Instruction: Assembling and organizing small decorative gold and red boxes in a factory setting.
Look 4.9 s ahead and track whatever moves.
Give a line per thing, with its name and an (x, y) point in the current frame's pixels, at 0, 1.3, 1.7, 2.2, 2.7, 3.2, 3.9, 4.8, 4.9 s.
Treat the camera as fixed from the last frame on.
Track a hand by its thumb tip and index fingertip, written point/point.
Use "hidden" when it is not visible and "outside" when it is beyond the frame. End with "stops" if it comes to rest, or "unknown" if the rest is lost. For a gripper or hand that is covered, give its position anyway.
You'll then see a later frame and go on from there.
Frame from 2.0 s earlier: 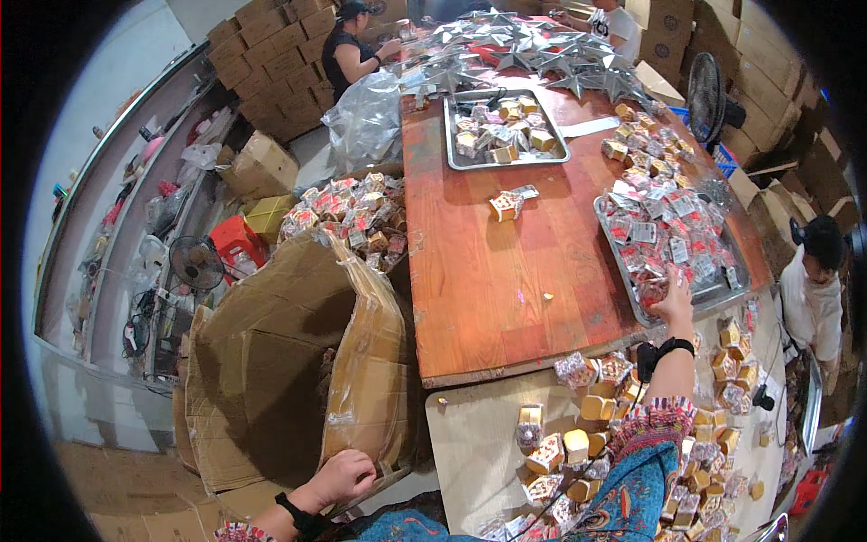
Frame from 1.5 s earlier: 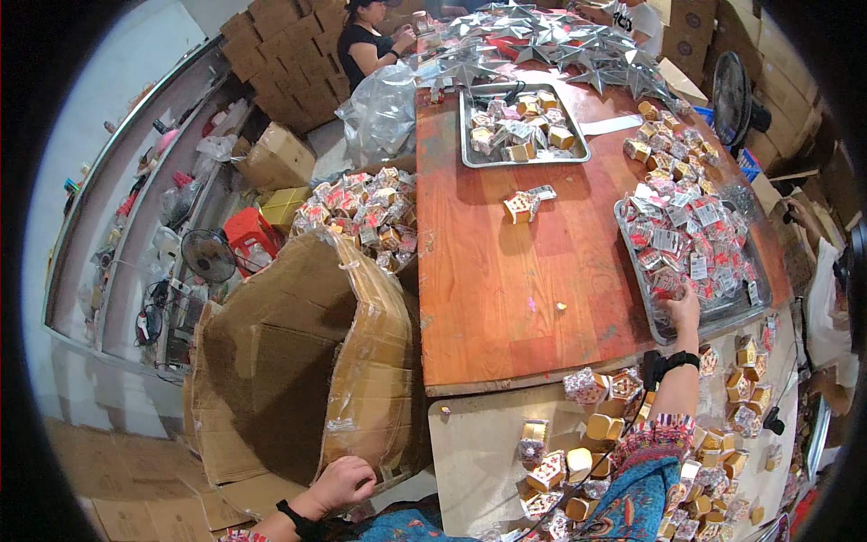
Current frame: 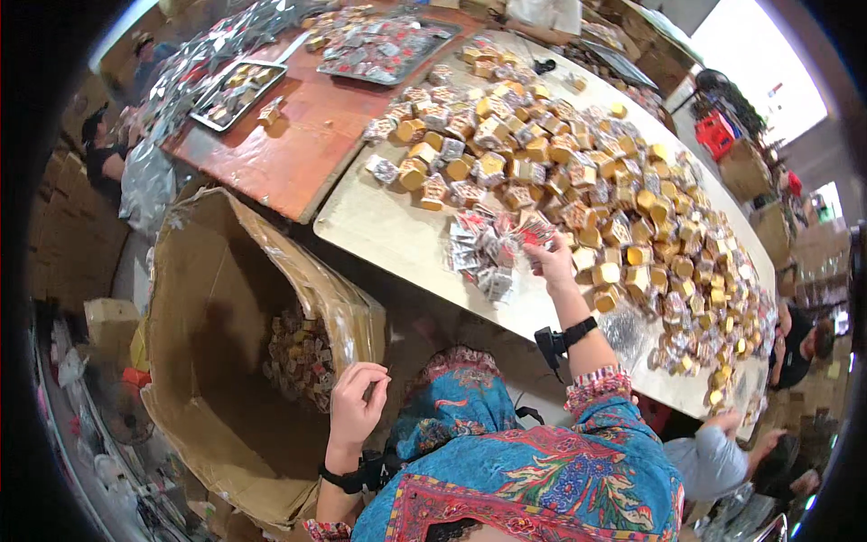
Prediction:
bunch of red and white tags: hidden (381, 50) (381, 50) (369, 57) (373, 56) (375, 58) (382, 60) (397, 7) (409, 13)
left hand: (382, 381)/(383, 380) (349, 260)/(346, 263) (333, 281)/(327, 280) (324, 236)/(326, 243) (292, 113)/(299, 116) (316, 208)/(322, 215) (326, 224)/(334, 233) (324, 272)/(332, 277) (325, 289)/(333, 295)
right hand: (526, 246)/(536, 236) (402, 76)/(409, 59) (383, 86)/(395, 63) (388, 83)/(389, 64) (388, 77)/(407, 55) (387, 68)/(393, 73) (389, 82)/(399, 79) (407, 32)/(409, 27) (425, 39)/(427, 33)

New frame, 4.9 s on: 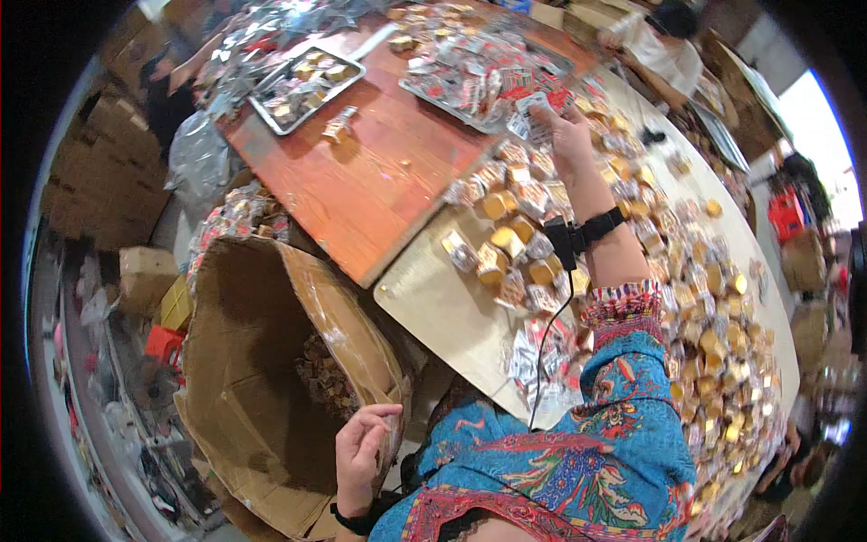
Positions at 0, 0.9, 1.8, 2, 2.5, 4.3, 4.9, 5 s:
bunch of red and white tags: (539, 112) (583, 368) hidden hidden hidden hidden hidden hidden
left hand: (383, 428)/(390, 433) (376, 541)/(382, 541) outside outside outside outside outside outside
right hand: (538, 110)/(541, 100) (586, 342)/(601, 325) (345, 456)/(336, 456) (314, 521)/(310, 523) outside outside outside outside

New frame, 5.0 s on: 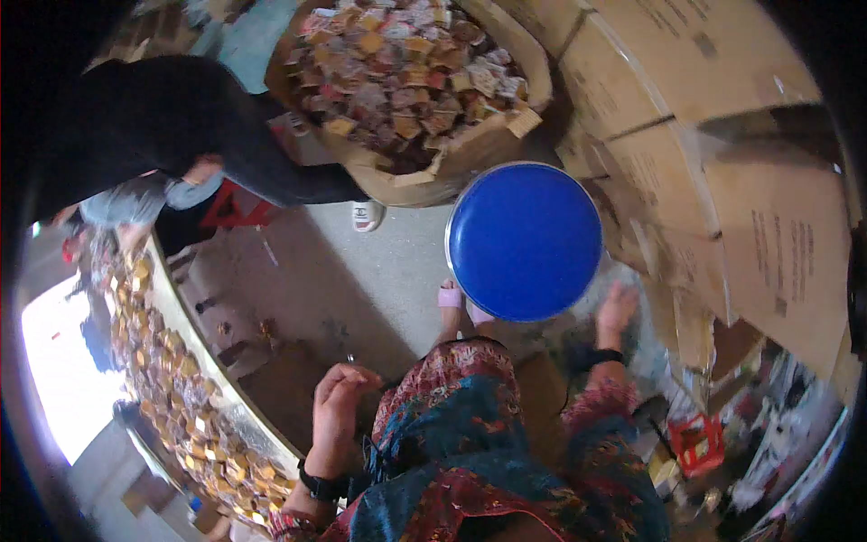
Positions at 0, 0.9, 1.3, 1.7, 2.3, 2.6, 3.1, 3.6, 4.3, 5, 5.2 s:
stool with round blue seat: (524, 241) (463, 270) (457, 292) (427, 320) (395, 341) (397, 379) (442, 409) (436, 411) (413, 415) (371, 392) (366, 398)
left hand: (351, 377)/(360, 381) (340, 436)/(351, 438) (333, 465)/(342, 463) (321, 457)/(328, 454) (362, 423)/(364, 416) (397, 414)/(390, 406) (442, 429)/(441, 424) (449, 438)/(451, 437) (434, 450)/(435, 451) (400, 440)/(399, 439) (398, 439)/(396, 437)
right hand: (596, 272)/(621, 270) (505, 244)/(504, 241) (503, 269)/(503, 266) (464, 285)/(466, 282) (414, 310)/(414, 308) (405, 349)/(410, 345) (418, 402)/(426, 392) (398, 407)/(404, 397) (364, 398)/(372, 389) (323, 370)/(327, 355) (327, 392)/(306, 378)

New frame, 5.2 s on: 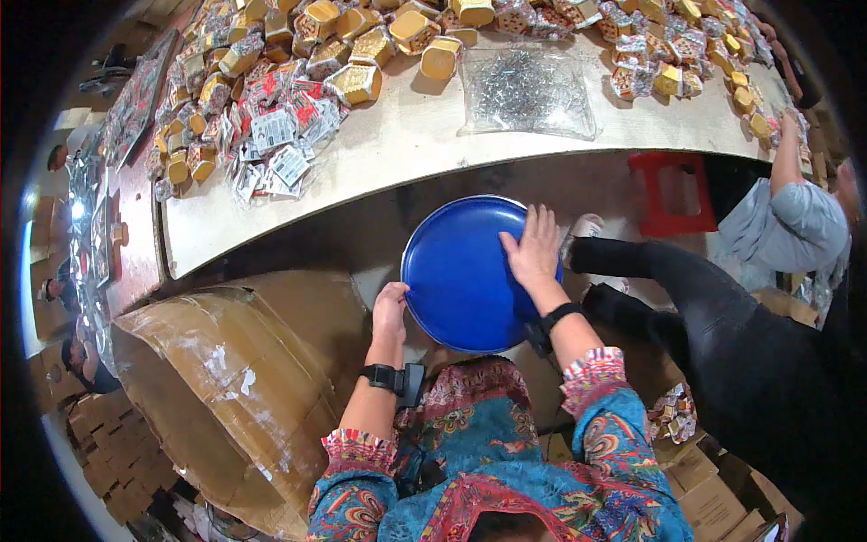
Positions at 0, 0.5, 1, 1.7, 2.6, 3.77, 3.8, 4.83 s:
stool with round blue seat: (475, 275) (484, 274) (488, 281) (480, 317) (480, 317) hidden hidden hidden
left hand: (398, 286)/(403, 286) (396, 336)/(401, 336) (340, 347)/(346, 349) (296, 325)/(305, 328) (240, 295)/(243, 300) (280, 131)/(302, 138) (285, 135)/(308, 140) (261, 75)/(290, 73)
right hand: (509, 232)/(535, 209) (480, 366)/(469, 338) (550, 278)/(545, 276) (555, 309)/(552, 320) (525, 343)/(533, 339) (637, 148)/(624, 137) (639, 151)/(624, 140) (644, 152)/(628, 158)

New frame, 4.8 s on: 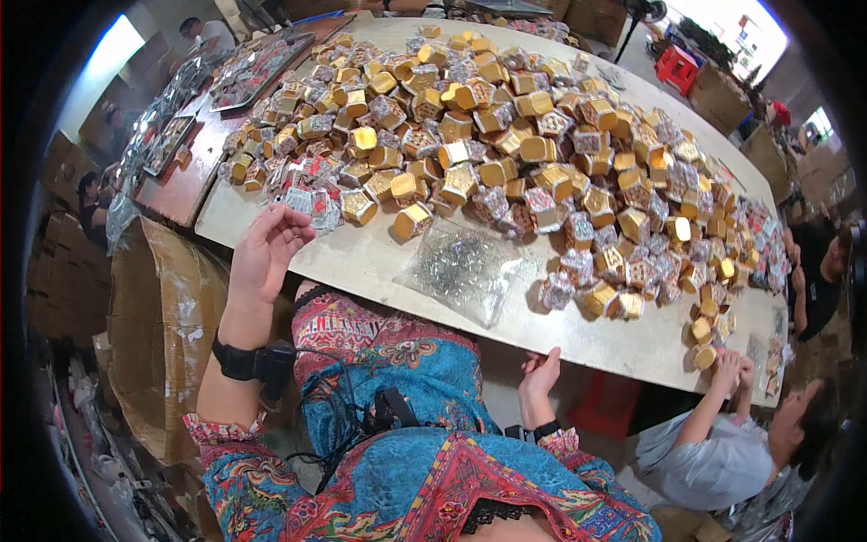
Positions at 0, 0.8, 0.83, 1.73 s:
left hand: (275, 209)/(288, 216) (286, 106)/(300, 106) (286, 102)/(300, 103) (324, 80)/(340, 93)
right hand: (559, 350)/(542, 349) (563, 358)/(543, 360) (563, 360)/(543, 362) (698, 396)/(683, 395)

